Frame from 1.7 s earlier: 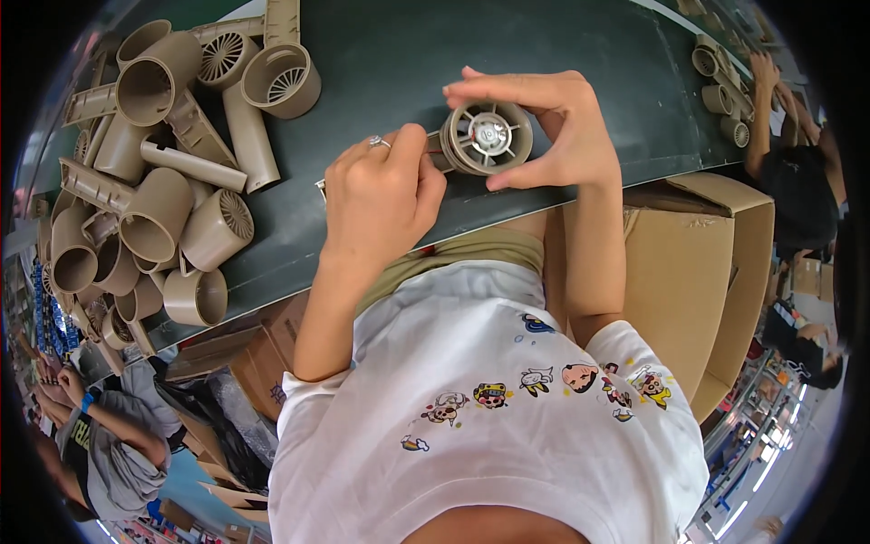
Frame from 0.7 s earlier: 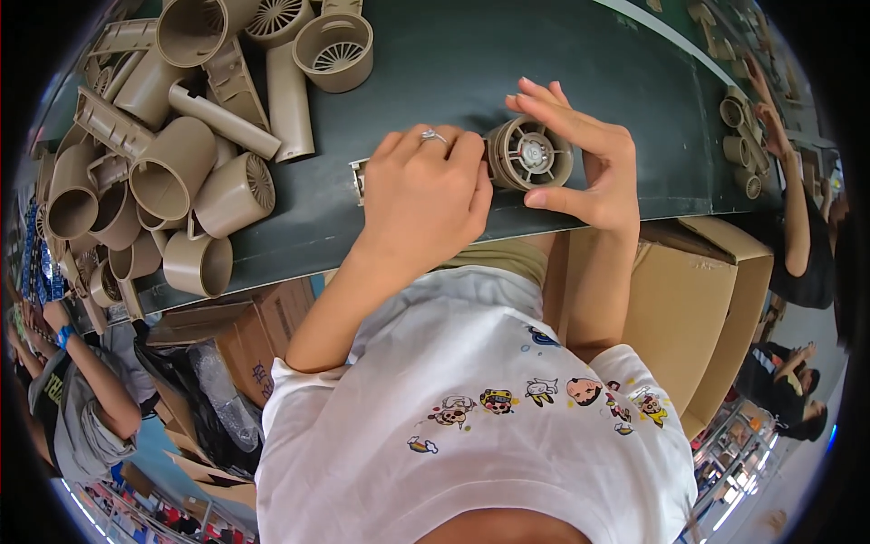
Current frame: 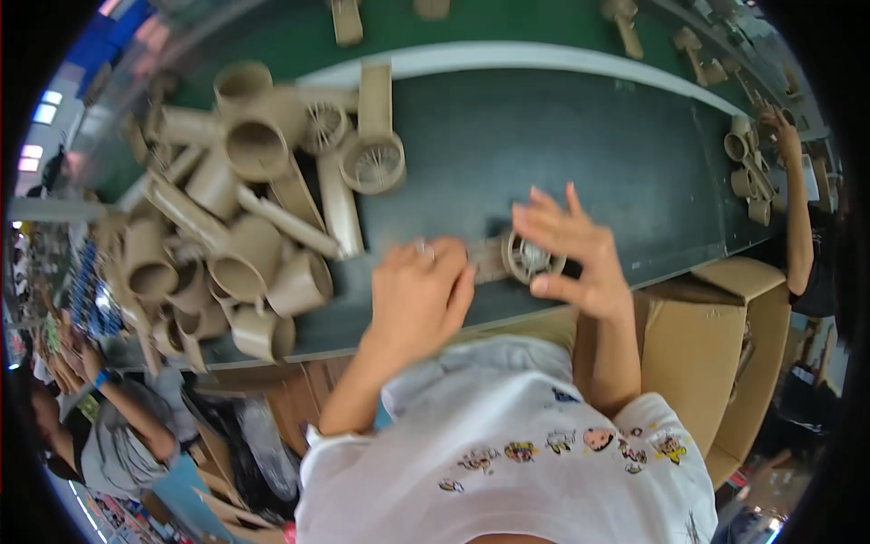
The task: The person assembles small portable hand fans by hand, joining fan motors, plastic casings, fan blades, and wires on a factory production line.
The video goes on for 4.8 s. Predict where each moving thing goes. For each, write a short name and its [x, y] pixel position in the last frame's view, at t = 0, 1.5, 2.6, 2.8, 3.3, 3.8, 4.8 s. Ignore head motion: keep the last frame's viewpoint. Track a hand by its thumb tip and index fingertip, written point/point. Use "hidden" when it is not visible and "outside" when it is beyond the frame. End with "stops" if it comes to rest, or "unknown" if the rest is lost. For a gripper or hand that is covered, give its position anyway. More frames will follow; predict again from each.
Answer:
tan fan casing with handle: [500, 258] [205, 65] outside stops
round fan motor unit: [534, 253] hidden outside stops
tan fan casing with handle: [372, 150] [372, 150] [459, 153] [497, 167] stops
round fan motor unit: hidden outside [614, 139] [643, 188] [654, 211] [627, 213] [620, 216]
left hand: [469, 271]/[460, 265] [241, 24]/[248, 12] [490, 199]/[497, 167] [538, 211]/[550, 184] [563, 211]/[566, 157] [522, 228]/[510, 239] [494, 237]/[476, 269]
right hand: [531, 296]/[517, 225] [491, 118]/[497, 88] [577, 159]/[604, 109] [586, 205]/[622, 152] [575, 249]/[605, 166] [550, 259]/[585, 185] [545, 249]/[578, 223]

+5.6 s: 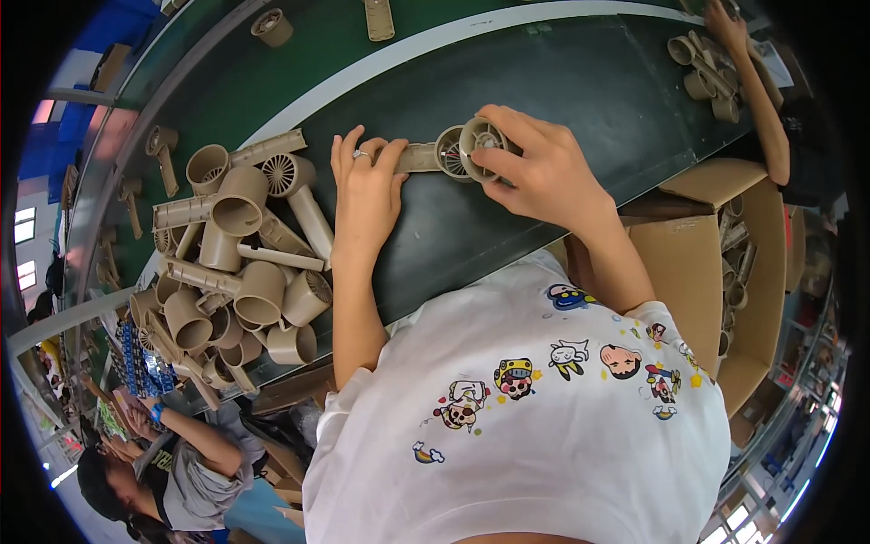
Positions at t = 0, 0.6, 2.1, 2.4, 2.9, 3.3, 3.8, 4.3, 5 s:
tan fan casing with handle: [438, 155] [454, 165] [480, 166] [475, 166] [478, 162] [470, 159] [466, 157] [468, 161] [118, 177]
round fan motor unit: [484, 147] [483, 150] [500, 143] [488, 128] [505, 136] [499, 143] [490, 146] [493, 148] [105, 161]
left hand: [398, 174]/[403, 141] [457, 185]/[451, 161] [469, 174]/[463, 169] [464, 167]/[457, 167] [466, 167]/[460, 163] [450, 171]/[443, 169] [455, 176]/[446, 175] [447, 176]/[439, 183] [111, 211]/[118, 218]
right hand: [497, 171]/[487, 155] [501, 171]/[484, 160] [519, 172]/[503, 156] [489, 159]/[493, 144] [506, 164]/[513, 150] [510, 165]/[511, 159] [487, 177]/[504, 153] [488, 175]/[470, 106] [203, 87]/[201, 76]

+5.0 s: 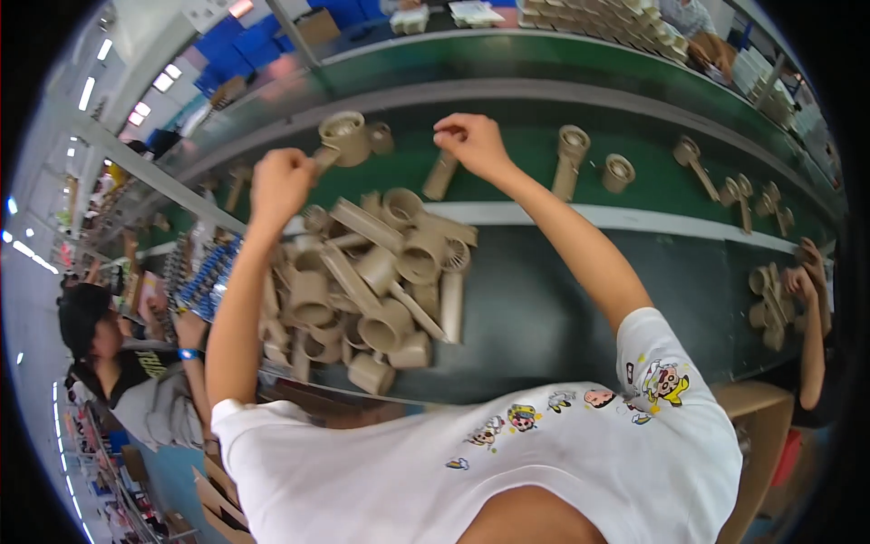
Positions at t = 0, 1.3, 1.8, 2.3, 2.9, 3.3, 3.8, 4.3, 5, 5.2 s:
tan fan casing with handle: [334, 147] [311, 181] stops
round fan motor unit: [343, 129] [349, 180] stops
tan fan casing with handle: [413, 212] [413, 212] [434, 215] [542, 202] [523, 345] [528, 331] [543, 330] [549, 335] stops
round fan motor unit: [379, 137] [606, 312] [603, 308] [605, 316] [650, 336] [645, 332] [638, 334] [615, 350] [587, 392] [585, 393]
left hand: [310, 165]/[308, 174] [416, 204]/[423, 191] [429, 228]/[447, 210] [517, 201]/[533, 189] [505, 424]/[510, 405] [480, 374]/[509, 373] [500, 356]/[514, 341] [541, 369]/[545, 341] [538, 385]/[540, 390] [530, 389]/[522, 408]
right hand: [435, 141]/[436, 130] [585, 330]/[586, 304] [576, 314]/[597, 281] [580, 323]/[606, 288] [628, 332]/[648, 307] [629, 327]/[659, 303] [620, 344]/[644, 310] [595, 366]/[617, 323] [559, 414]/[585, 376] [562, 419]/[581, 381]

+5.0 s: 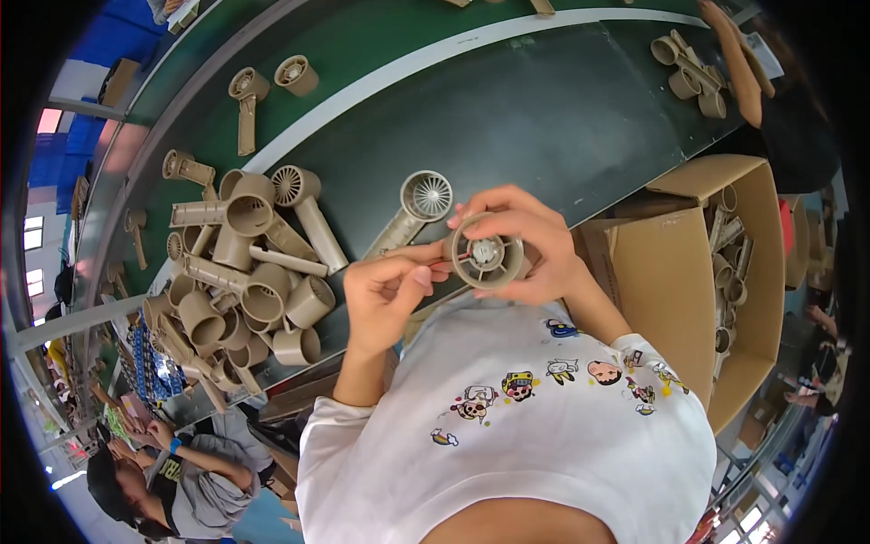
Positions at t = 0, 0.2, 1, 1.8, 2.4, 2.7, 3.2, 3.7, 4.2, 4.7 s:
round fan motor unit: [485, 252] [481, 252] [460, 226] [437, 191] [438, 193] [427, 185] [429, 187] [438, 188] [445, 197] [444, 194]
left hand: [429, 271]/[437, 275] [421, 281]/[430, 305] [411, 266]/[411, 271] [416, 236]/[405, 222] [423, 226]/[420, 224] [414, 214]/[409, 212] [421, 211]/[411, 209] [415, 213]/[409, 214] [405, 224]/[397, 226] [411, 222]/[405, 228]
right hand: [472, 291]/[468, 234] [480, 294]/[468, 243] [472, 248]/[455, 239] [463, 211]/[439, 202] [466, 219]/[451, 206] [437, 213]/[437, 194] [451, 214]/[452, 194] [455, 218]/[455, 196] [466, 229]/[464, 209] [460, 221]/[466, 205]

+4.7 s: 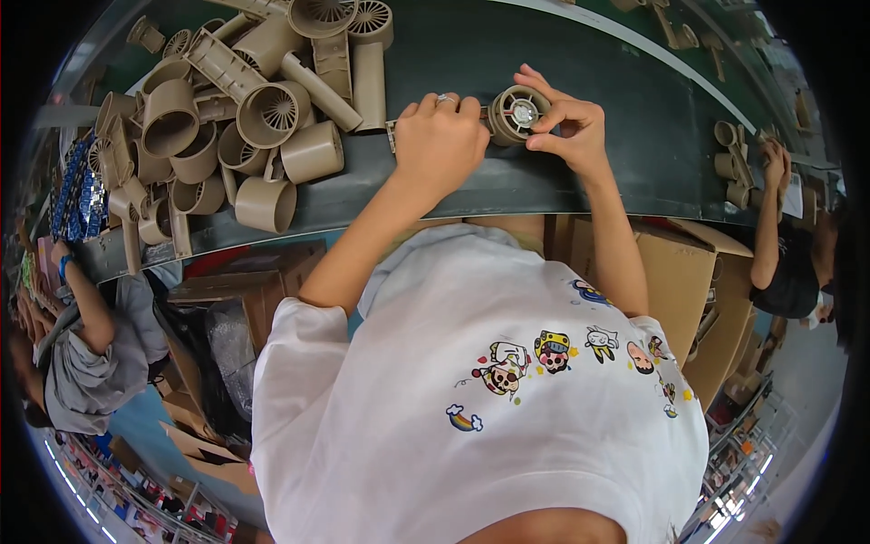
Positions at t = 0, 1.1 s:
tan fan casing with handle: [489, 121] outside
round fan motor unit: [522, 113] outside
left hand: [471, 121]/[462, 124] [330, 4]/[310, 19]
right hand: [524, 145]/[538, 134] [481, 20]/outside

